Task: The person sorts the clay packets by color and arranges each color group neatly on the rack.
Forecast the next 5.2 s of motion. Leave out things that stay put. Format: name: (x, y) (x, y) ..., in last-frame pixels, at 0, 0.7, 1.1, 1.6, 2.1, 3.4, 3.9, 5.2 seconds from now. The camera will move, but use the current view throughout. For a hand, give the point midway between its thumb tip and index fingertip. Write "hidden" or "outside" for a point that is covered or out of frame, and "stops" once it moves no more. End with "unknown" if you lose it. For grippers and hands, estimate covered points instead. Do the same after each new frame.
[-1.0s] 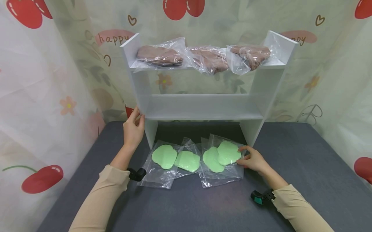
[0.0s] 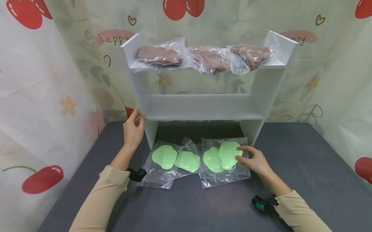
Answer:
green clay packet in clear bag: (230, 155) (224, 150) (221, 147) (216, 144) (211, 138) (189, 114) (182, 109) (167, 108)
right hand: (235, 151) (231, 148) (229, 145) (225, 142) (221, 137) (198, 115) (190, 110) (174, 108)

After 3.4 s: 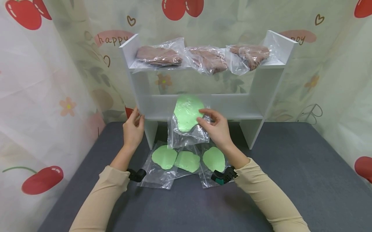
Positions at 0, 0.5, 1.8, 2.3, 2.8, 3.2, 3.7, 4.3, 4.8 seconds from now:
green clay packet in clear bag: (188, 114) (182, 109) (167, 108) stops
right hand: (198, 115) (190, 110) (173, 108) (169, 111) (175, 110) (186, 115) (198, 130) (217, 144) (222, 154)

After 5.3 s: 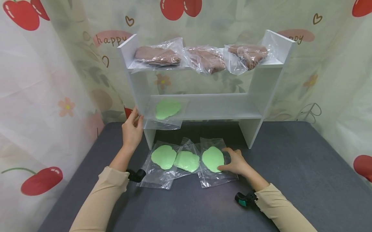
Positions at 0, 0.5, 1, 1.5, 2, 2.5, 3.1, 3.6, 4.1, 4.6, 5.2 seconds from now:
green clay packet in clear bag: (213, 159) (212, 159) (210, 157) (209, 155) (208, 153) (207, 150) (209, 146) (215, 138) (219, 127) (217, 117) (205, 115)
right hand: (219, 157) (218, 158) (217, 155) (216, 153) (215, 152) (215, 150) (220, 146) (226, 140) (229, 131) (226, 121) (211, 115)

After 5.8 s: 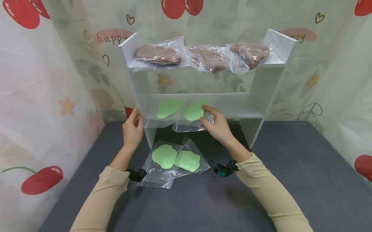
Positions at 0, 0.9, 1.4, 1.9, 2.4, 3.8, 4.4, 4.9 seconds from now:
right hand: (201, 112) (199, 110) (206, 112) (220, 122) (214, 141) (196, 156) stops

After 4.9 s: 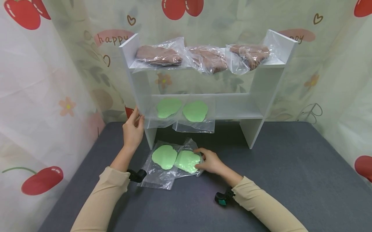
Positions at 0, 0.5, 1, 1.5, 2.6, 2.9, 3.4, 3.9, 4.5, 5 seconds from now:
squarish green clay packet in clear bag: (188, 161) (192, 159) (198, 157) (204, 158) (204, 165) (207, 158) (215, 137) (224, 118) (225, 109) (221, 108)
right hand: (194, 157) (199, 154) (206, 151) (212, 151) (214, 155) (218, 150) (227, 134) (236, 119) (236, 112) (230, 114)

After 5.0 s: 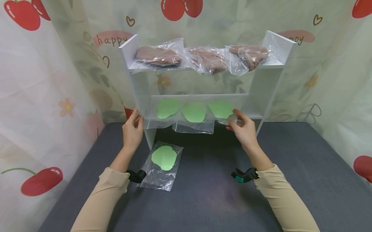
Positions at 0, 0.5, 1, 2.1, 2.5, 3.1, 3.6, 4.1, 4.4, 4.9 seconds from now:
right hand: (229, 114) (227, 112) (228, 115) (210, 147) (198, 157) (186, 162) (179, 163) (176, 162) stops

